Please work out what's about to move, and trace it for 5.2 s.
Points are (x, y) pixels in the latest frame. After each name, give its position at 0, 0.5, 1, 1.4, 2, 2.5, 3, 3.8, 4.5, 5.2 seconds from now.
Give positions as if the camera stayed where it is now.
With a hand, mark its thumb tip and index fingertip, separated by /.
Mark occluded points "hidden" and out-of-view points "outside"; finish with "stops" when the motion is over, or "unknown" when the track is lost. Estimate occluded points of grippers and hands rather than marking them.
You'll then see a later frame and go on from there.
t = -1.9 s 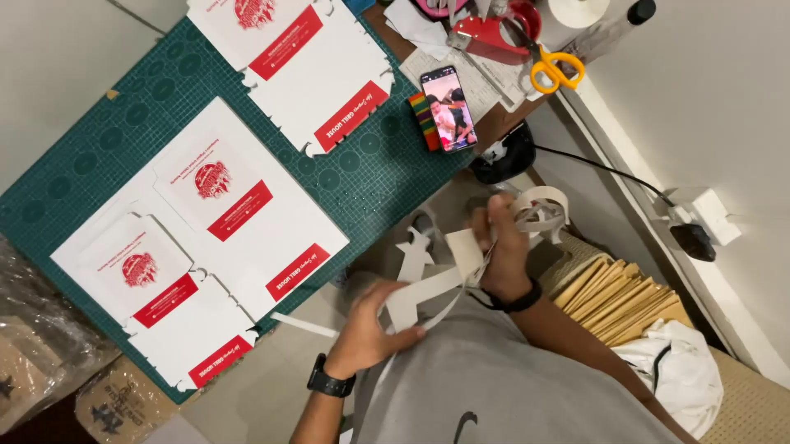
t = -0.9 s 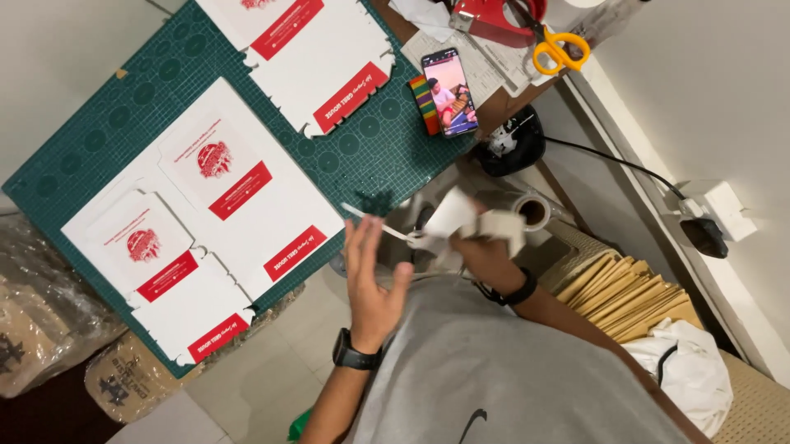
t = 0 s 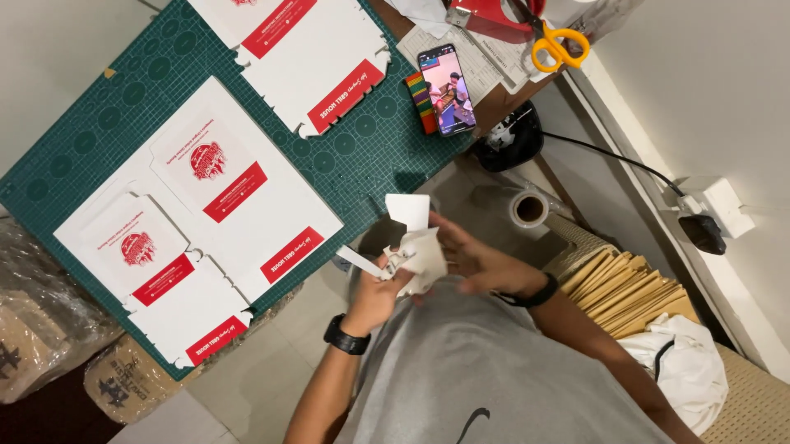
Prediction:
bunch of white cardboard offcut strips: (413, 250) (442, 259) (529, 194) (514, 201) hidden hidden hidden hidden hidden hidden
stack of die-cut white and red box blanks: (165, 281) (165, 281) (165, 281) (165, 281) (165, 281) (165, 281) (161, 280) (153, 150) (292, 21) (292, 21)
left hand: (409, 267)/(411, 251) (450, 268)/(446, 238) (415, 254)/(391, 214) (363, 296)/(353, 281) (351, 366)/(351, 376) (237, 335)/(251, 342) (213, 334)/(233, 335) (215, 335)/(221, 338) (195, 327)/(182, 348) (158, 349)/(160, 350)
right hand: (455, 301)/(429, 213) (449, 264)/(447, 229) (528, 202)/(564, 176) (505, 203)/(520, 210) (499, 183)/(496, 194) (475, 251)/(482, 248) (360, 246)/(369, 237) (253, 170)/(250, 145) (367, 26)/outside (341, 225)/(355, 200)

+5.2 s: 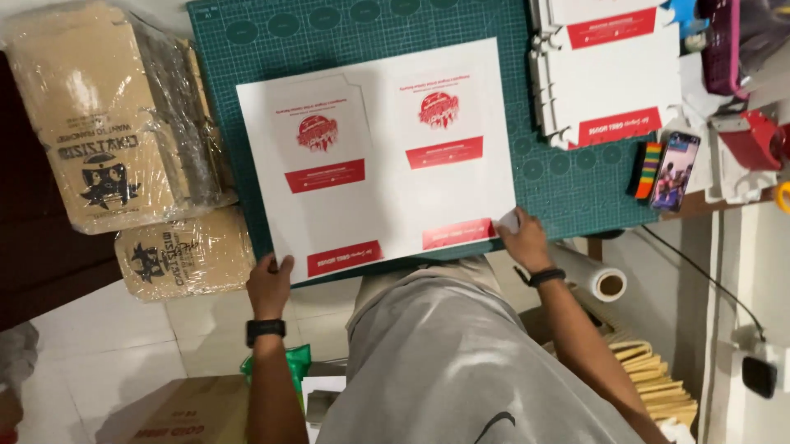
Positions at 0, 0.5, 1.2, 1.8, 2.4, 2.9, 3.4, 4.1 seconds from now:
stack of large white sheets printed with two red box designs: (383, 158) (385, 158) (386, 156) (383, 158) (367, 202) (363, 191) (363, 189) (355, 192)
left hand: (292, 256)/(277, 256) (298, 261)/(284, 249) (297, 257)/(282, 248) (304, 252)/(292, 241) (275, 285)/(270, 270) (372, 300)/(367, 300) (416, 271)/(415, 272) (407, 274)/(407, 274)
right hand: (500, 226)/(517, 209) (492, 222)/(518, 208) (490, 220)/(521, 204) (492, 220)/(518, 207) (490, 242)/(493, 250) (473, 253)/(476, 260) (442, 259)/(431, 221) (413, 281)/(383, 223)

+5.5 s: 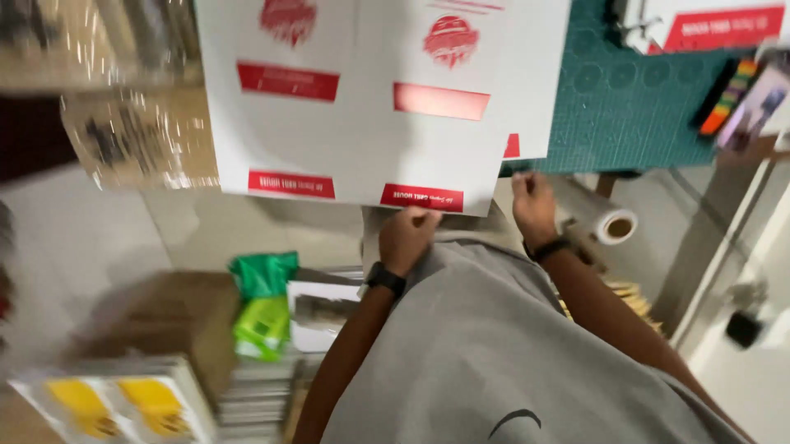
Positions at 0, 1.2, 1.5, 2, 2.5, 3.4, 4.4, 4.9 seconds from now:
stack of large white sheets printed with two red box designs: (365, 89) (366, 88) (369, 89) (368, 88) (370, 91) (369, 89) (384, 89) (368, 88)
left hand: (439, 212)/(431, 217) (457, 209)/(500, 142) (454, 208)/(497, 141) (450, 208)/(495, 141) (457, 210)/(497, 142) (459, 204)/(497, 138) (479, 159)/(499, 135) (462, 187)/(492, 132)
right hand: (516, 173)/(517, 181) (489, 208)/(453, 218) (489, 208)/(449, 218) (483, 201)/(448, 220) (483, 207)/(455, 222) (480, 192)/(461, 220) (465, 194)/(474, 223) (508, 170)/(513, 172)

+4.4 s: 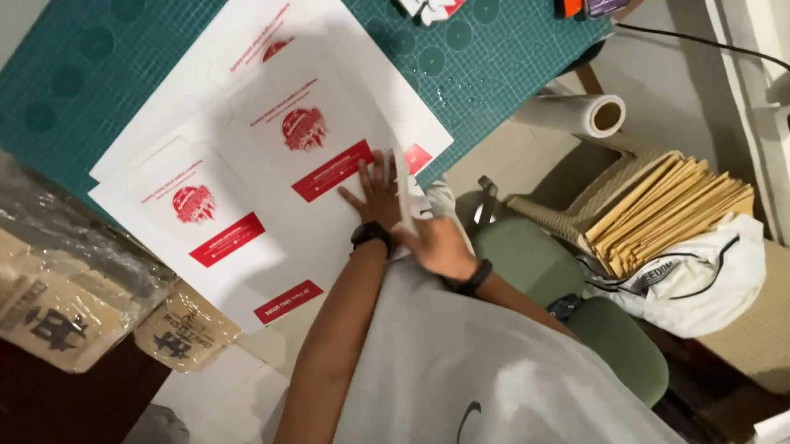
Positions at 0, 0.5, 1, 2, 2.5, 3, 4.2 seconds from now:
stack of large white sheets printed with two red box designs: (274, 201) (274, 199) (274, 199) (268, 197) (267, 198) (270, 199) (260, 193)
left hand: (399, 181)/(394, 155) (408, 209)/(393, 153) (352, 248)/(307, 227) (347, 91)/(256, 106) (345, 94)/(257, 105) (336, 96)/(258, 98) (371, 129)/(292, 111)
right hand: (393, 228)/(421, 243) (423, 176)/(434, 170) (352, 105)/(376, 89) (358, 93)/(363, 89) (335, 88)/(344, 59) (343, 103)/(338, 94) (369, 57)/(380, 111)

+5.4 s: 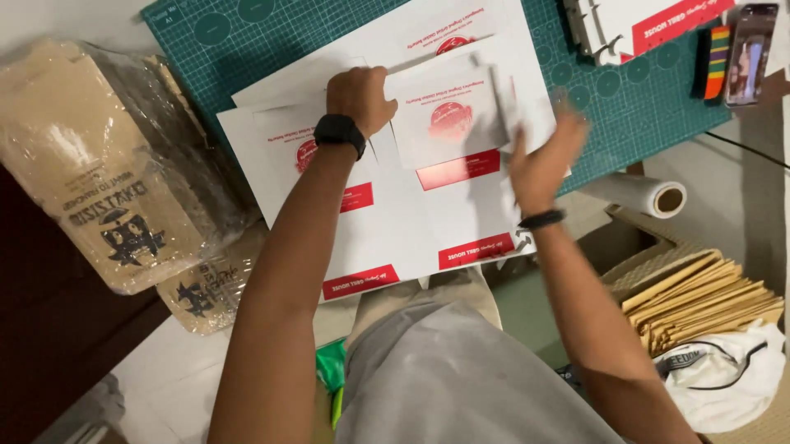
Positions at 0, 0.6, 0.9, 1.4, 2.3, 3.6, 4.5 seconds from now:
stack of large white sheets printed with two red box designs: (393, 180) (384, 196) (379, 207) (350, 217) (381, 186) (396, 192) (385, 182)
left hand: (386, 100)/(376, 97) (371, 154)/(371, 151) (365, 178)/(362, 178) (328, 233)/(333, 242) (394, 295)/(388, 304) (395, 284)/(389, 286) (438, 257)/(440, 265)
right hand: (524, 125)/(556, 97) (413, 189)/(427, 199) (420, 190)/(426, 200) (405, 186)/(427, 201) (418, 248)/(433, 245) (430, 258)/(450, 253) (433, 262)/(446, 244)

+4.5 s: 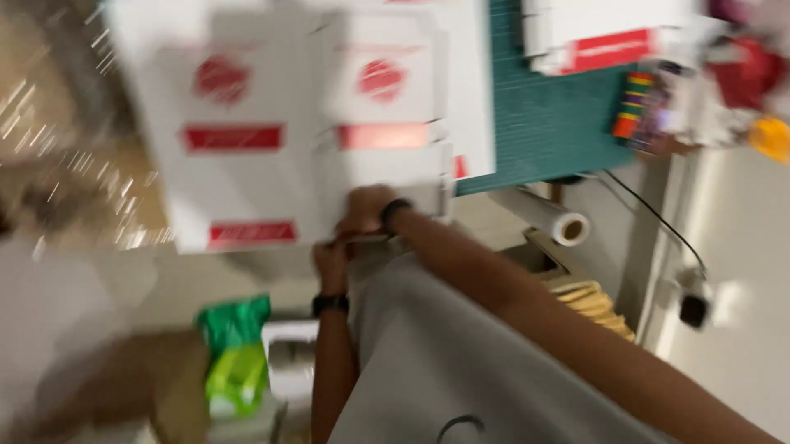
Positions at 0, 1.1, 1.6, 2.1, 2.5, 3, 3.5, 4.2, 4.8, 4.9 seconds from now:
stack of large white sheets printed with two red box designs: (309, 133) (314, 129) (309, 136) (315, 130) (313, 131) (309, 123) (300, 134) (292, 132) (300, 130) (301, 128)
left hand: (349, 230)/(350, 239) (341, 241)/(339, 246) (306, 224)/(315, 237) (304, 230)/(306, 236) (309, 223)/(321, 238) (282, 229)/(277, 233) (289, 230)/(284, 243) (285, 234)/(278, 241) (291, 233)/(286, 239) (290, 233)/(285, 237)
right hand: (337, 231)/(358, 217) (336, 226)/(355, 231) (339, 224)/(360, 221) (348, 231)/(359, 222) (369, 197)/(378, 206) (592, 177)/(584, 173) (650, 115)/(699, 80) (650, 114)/(710, 80) (643, 164)/(683, 139) (642, 164)/(677, 142)

